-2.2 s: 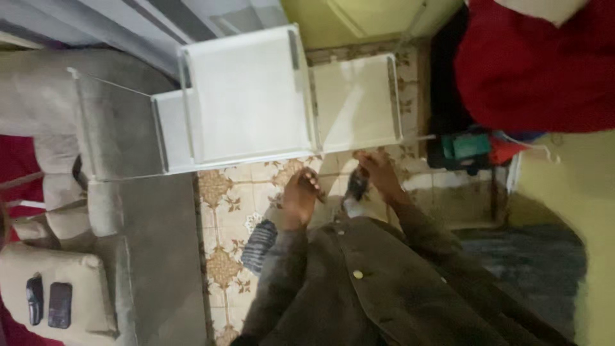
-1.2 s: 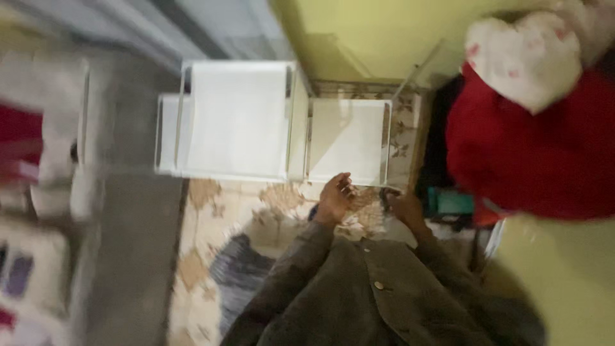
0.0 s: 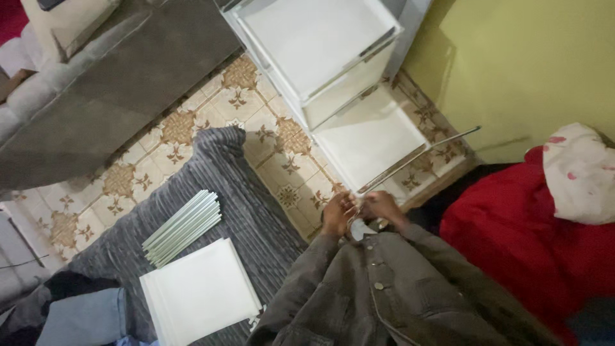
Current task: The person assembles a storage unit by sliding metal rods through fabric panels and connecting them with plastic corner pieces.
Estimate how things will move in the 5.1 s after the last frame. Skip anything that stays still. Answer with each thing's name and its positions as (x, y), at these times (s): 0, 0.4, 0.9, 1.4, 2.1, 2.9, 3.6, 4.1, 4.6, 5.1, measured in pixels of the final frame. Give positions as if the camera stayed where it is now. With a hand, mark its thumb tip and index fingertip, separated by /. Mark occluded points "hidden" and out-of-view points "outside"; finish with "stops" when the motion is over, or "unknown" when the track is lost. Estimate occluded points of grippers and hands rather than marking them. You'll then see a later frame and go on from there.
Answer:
left hand: (342, 193)/(346, 197) (347, 186)/(353, 187) (353, 179)/(360, 179) (346, 185)/(354, 184) (417, 138)/(428, 138) (397, 92)/(405, 90) (410, 77)/(415, 72) (416, 86)/(418, 80) (433, 66)/(434, 59) (438, 69)/(438, 64)
right hand: (364, 204)/(366, 203) (358, 197)/(356, 199) (415, 168)/(407, 167) (417, 154)/(409, 154) (464, 109)/(456, 110) (459, 67)/(452, 75) (436, 36)/(431, 44) (432, 34)/(429, 43) (440, 17)/(439, 24) outside/(424, 2)

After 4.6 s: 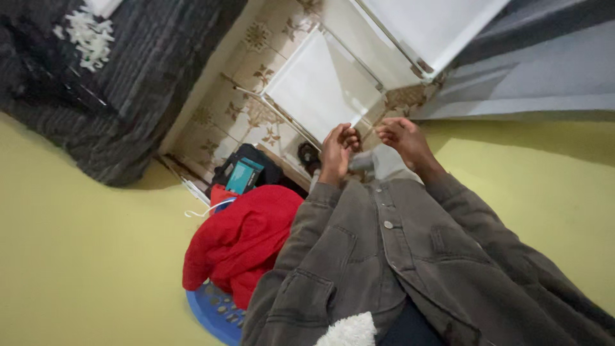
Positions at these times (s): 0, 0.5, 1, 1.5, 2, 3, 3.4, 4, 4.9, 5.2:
white fabric shelf panel with metal rod frame: (437, 24) (437, 24) (437, 24) (437, 24) (422, 24) (421, 28) (423, 22) outside outside (389, 40)
left hand: (339, 127)/(348, 127) (337, 134)/(344, 133) (353, 115)/(361, 116) (382, 103)/(390, 106) (380, 98)/(391, 102) (396, 91)/(403, 89) (390, 83)/(400, 82) (389, 95)/(377, 87) (431, 65)/(439, 65) (461, 74)/(456, 71)
right hand: (392, 122)/(386, 123) (418, 98)/(414, 99) (425, 94)/(452, 80) (424, 97)/(442, 77) (414, 84)/(427, 67) (406, 97)/(403, 90) (409, 94)/(405, 87) (411, 92)/(406, 93) (468, 73)/(464, 76) (477, 72)/(470, 79)

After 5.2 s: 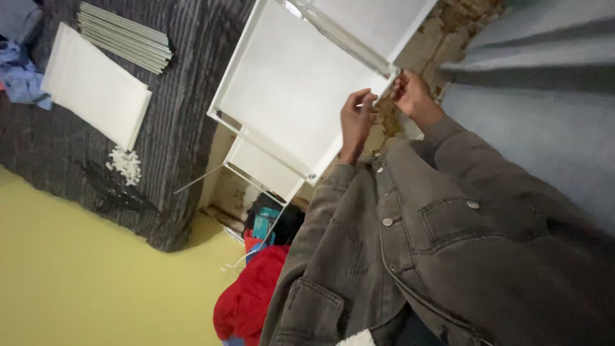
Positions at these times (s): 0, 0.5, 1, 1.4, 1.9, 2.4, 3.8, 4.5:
white fabric shelf panel with metal rod frame: (303, 86) (301, 80) (304, 79) (302, 78) (297, 84) (293, 97) (237, 139) (211, 204)
left hand: (371, 97)/(370, 92) (400, 86)/(385, 70) (401, 86)/(388, 73) (398, 87)/(385, 71) (396, 82)/(381, 76) (401, 80)/(392, 72) (257, 210)/(255, 201) (239, 263)/(239, 258)
right hand: (408, 68)/(405, 77) (392, 74)/(385, 81) (393, 75)/(390, 80) (393, 72)/(388, 77) (388, 69)/(384, 74) (403, 55)/(391, 71) (372, 75)/(361, 85) (304, 89)/(297, 100)

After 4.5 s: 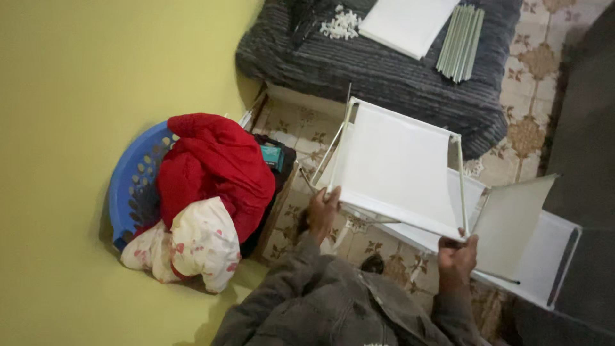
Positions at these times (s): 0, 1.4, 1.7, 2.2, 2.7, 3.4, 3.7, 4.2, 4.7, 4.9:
white fabric shelf panel with metal rod frame: (399, 168) (405, 149) (408, 143) (413, 147) (422, 143) (469, 154) (467, 161) (512, 206) (530, 236) (531, 223)
left hand: (335, 193)/(332, 190) (338, 167)/(336, 177) (341, 168)/(337, 178) (352, 159)/(346, 168) (350, 155)/(344, 165) (369, 147)/(370, 152) (378, 150)/(377, 159) (412, 171)/(401, 183) (429, 204)/(418, 211) (430, 204)/(416, 210)
right hand: (480, 237)/(466, 230) (428, 189)/(419, 178) (428, 192)/(420, 180) (430, 197)/(425, 186) (433, 198)/(431, 188) (423, 176)/(406, 183) (403, 168)/(387, 172) (438, 198)/(426, 198) (442, 238)/(438, 239) (444, 237)/(440, 234)

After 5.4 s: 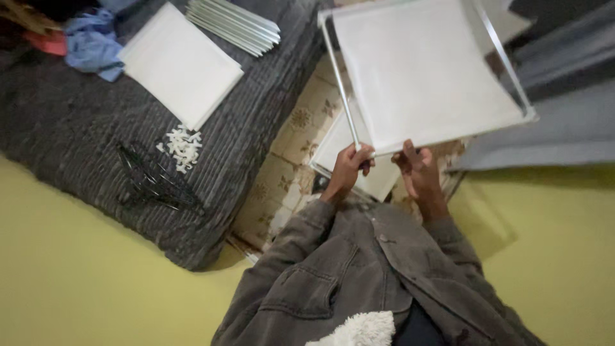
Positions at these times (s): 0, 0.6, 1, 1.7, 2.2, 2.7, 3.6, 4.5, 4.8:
white fabric shelf panel with metal rod frame: (423, 67) (426, 93) (427, 92) (443, 71) (425, 57) (267, 63) (191, 62) (219, 71) (207, 69)
left hand: (368, 147)/(373, 153) (347, 142)/(354, 151) (349, 143)/(356, 151) (379, 156)/(379, 165) (361, 151)/(364, 160) (244, 145)/(259, 149) (168, 137)/(185, 140) (222, 147)/(233, 145) (223, 146)/(233, 143)
right hand: (410, 143)/(404, 151) (408, 152)/(394, 156) (411, 149)/(397, 156) (429, 152)/(419, 157) (408, 146)/(401, 146) (287, 131)/(284, 139) (180, 134)/(192, 140) (225, 142)/(223, 148) (221, 137)/(220, 145)

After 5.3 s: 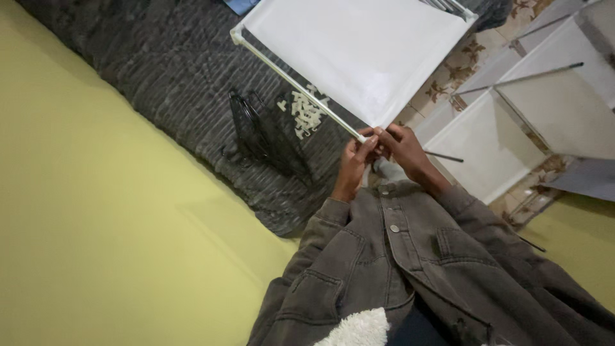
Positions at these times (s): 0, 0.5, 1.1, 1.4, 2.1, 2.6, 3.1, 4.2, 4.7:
white fabric shelf panel with metal rod frame: (357, 43) (368, 40) (401, 39) (397, 51) (468, 95) (485, 71) outside (441, 145) (437, 145)
left hand: (372, 138)/(376, 130) (382, 134)/(384, 126) (389, 127)/(396, 128) (388, 122)/(393, 123) (462, 100)/(456, 97) (569, 84)/(560, 70) (555, 101)/(574, 70) (498, 133)/(509, 114) (484, 105)/(464, 117)
right hand: (377, 129)/(366, 134) (394, 124)/(385, 135) (406, 124)/(394, 137) (402, 122)/(397, 127) (465, 100)/(467, 83) (544, 87)/(575, 57) (537, 99)/(558, 62) (507, 120)/(511, 121) (469, 137)/(473, 140)

